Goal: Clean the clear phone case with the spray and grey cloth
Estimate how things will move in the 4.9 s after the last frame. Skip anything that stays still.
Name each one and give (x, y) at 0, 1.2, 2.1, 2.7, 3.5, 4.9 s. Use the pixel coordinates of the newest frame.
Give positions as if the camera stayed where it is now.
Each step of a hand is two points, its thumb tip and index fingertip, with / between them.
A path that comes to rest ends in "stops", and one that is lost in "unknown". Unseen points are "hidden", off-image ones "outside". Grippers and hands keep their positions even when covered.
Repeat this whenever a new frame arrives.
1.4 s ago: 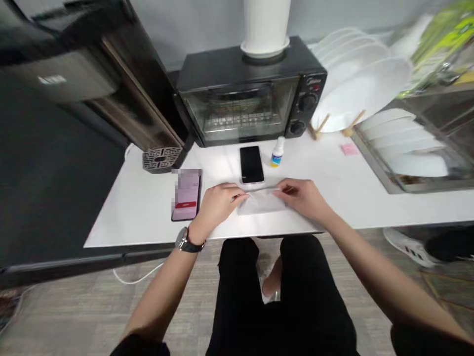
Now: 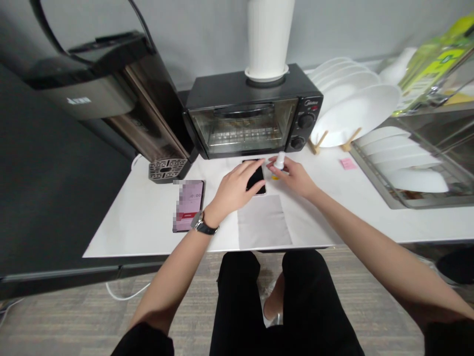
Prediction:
small white spray bottle: (278, 165) (300, 170) (270, 189) (266, 190) (264, 202) (265, 202)
left hand: (264, 183)/(267, 161) (277, 175)/(277, 170) (251, 165)/(255, 154) (250, 167)/(251, 160) (249, 167)/(251, 163) (249, 168)/(252, 165)
right hand: (277, 171)/(274, 161) (301, 152)/(290, 169) (271, 198)/(265, 183) (267, 198)/(256, 180) (268, 209)/(253, 198) (268, 209)/(255, 200)

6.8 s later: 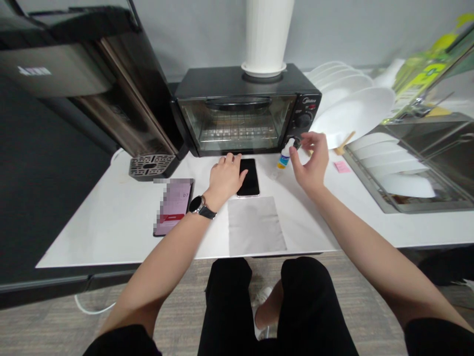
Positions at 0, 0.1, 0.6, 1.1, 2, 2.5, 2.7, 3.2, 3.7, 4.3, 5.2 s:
black smartphone: (247, 177) (247, 177) (246, 176) (245, 174) (253, 170) (262, 177) (263, 178) (264, 181) (265, 182) (261, 164) (277, 168)
clear phone case: (247, 178) (247, 178) (246, 177) (245, 175) (253, 171) (262, 178) (263, 179) (264, 182) (265, 182) (262, 166) (267, 165)
left hand: (247, 171)/(243, 155) (248, 172)/(243, 156) (250, 173)/(245, 156) (256, 179)/(240, 165) (254, 183)/(251, 162) (266, 192)/(269, 161) (265, 193)/(269, 162) (266, 194)/(271, 165) (267, 196)/(273, 165) (266, 180)/(265, 145) (284, 184)/(274, 146)
right hand: (295, 154)/(301, 138) (283, 165)/(281, 158) (279, 178)/(274, 175) (284, 175)/(279, 170) (282, 166)/(271, 162) (280, 161)/(268, 170) (282, 161)/(270, 170) (284, 161)/(271, 171) (285, 163)/(272, 170) (290, 157)/(274, 162) (294, 156)/(284, 164)

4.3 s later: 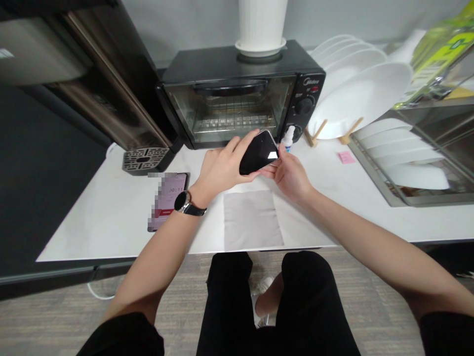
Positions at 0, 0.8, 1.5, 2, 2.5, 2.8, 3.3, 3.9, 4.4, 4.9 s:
grey cloth: (252, 219) (252, 219) (252, 219) (252, 219) (252, 219) (252, 219) (252, 219) (252, 219) (311, 204) (272, 200)
black smartphone: (256, 155) (273, 160) (258, 157) (249, 156) (254, 174) (254, 173) (250, 172) stops
clear phone case: (258, 158) (264, 157) (269, 155) (281, 179) (275, 175) (274, 175) (265, 174) (230, 193) (247, 216) (249, 214)
left hand: (260, 173)/(258, 134) (279, 177)/(268, 134) unknown
right hand: (287, 147)/(270, 153) (292, 146)/(281, 155) (289, 146)/(281, 154) (310, 147)/(305, 163) (307, 145)/(302, 162) (305, 146)/(299, 162) (301, 148)/(296, 162) (268, 182)/(261, 180) (320, 202)/(315, 192) (260, 233)/(256, 205)

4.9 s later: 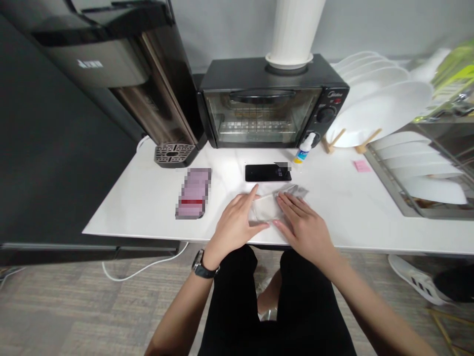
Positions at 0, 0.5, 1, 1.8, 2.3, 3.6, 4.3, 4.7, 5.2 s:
grey cloth: (289, 199) (302, 200) (283, 202) (295, 193) (286, 196) (287, 188) (279, 195) (271, 208) (283, 200)
clear phone case: (273, 207) (275, 204) (271, 204) (270, 203) (272, 204) (275, 205) (276, 207) (282, 202) (277, 206)
left hand: (270, 226)/(259, 186) (267, 224)/(262, 187) (266, 223)/(260, 185) (264, 223)/(260, 187) (266, 220)/(265, 188) (267, 223)/(268, 191) (267, 223)/(266, 189) stops
right hand: (280, 225)/(278, 200) (296, 222)/(289, 202) (292, 229)/(282, 211) (287, 222)/(285, 201) (294, 226)/(288, 207) (293, 225)/(291, 202) (288, 229)/(289, 201) (284, 242)/(277, 217) (293, 232)/(287, 207)

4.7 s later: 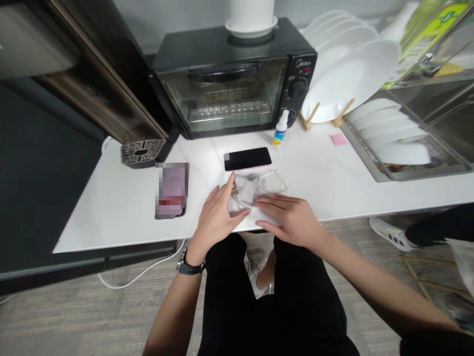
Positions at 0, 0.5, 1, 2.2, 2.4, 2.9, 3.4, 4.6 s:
grey cloth: (253, 195) (263, 184) (255, 192) (267, 186) (254, 192) (252, 192) (254, 191) (251, 197)
right hand: (264, 227)/(255, 204) (273, 216)/(265, 192) (266, 225)/(257, 201) (279, 211)/(271, 191) (251, 227)/(245, 197) (255, 225)/(249, 195) (256, 222)/(250, 192) (253, 237)/(244, 208)

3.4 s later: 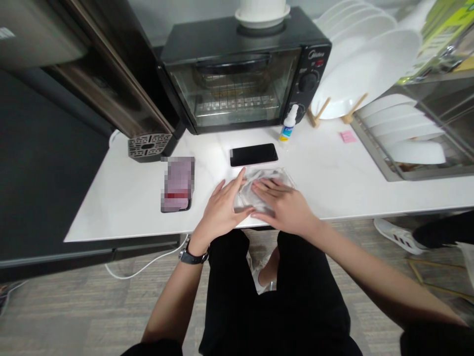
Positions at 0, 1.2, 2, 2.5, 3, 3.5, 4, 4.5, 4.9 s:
grey cloth: (261, 187) (258, 192) (271, 181) (271, 181) (276, 181) (274, 186) (275, 188) (268, 193) (253, 196)
right hand: (262, 218)/(257, 188) (259, 233)/(250, 203) (277, 208)/(271, 184) (281, 207)/(276, 184) (284, 207)/(279, 185) (285, 208)/(277, 189) (281, 215)/(272, 196) (277, 218)/(269, 196) (259, 231)/(251, 205)

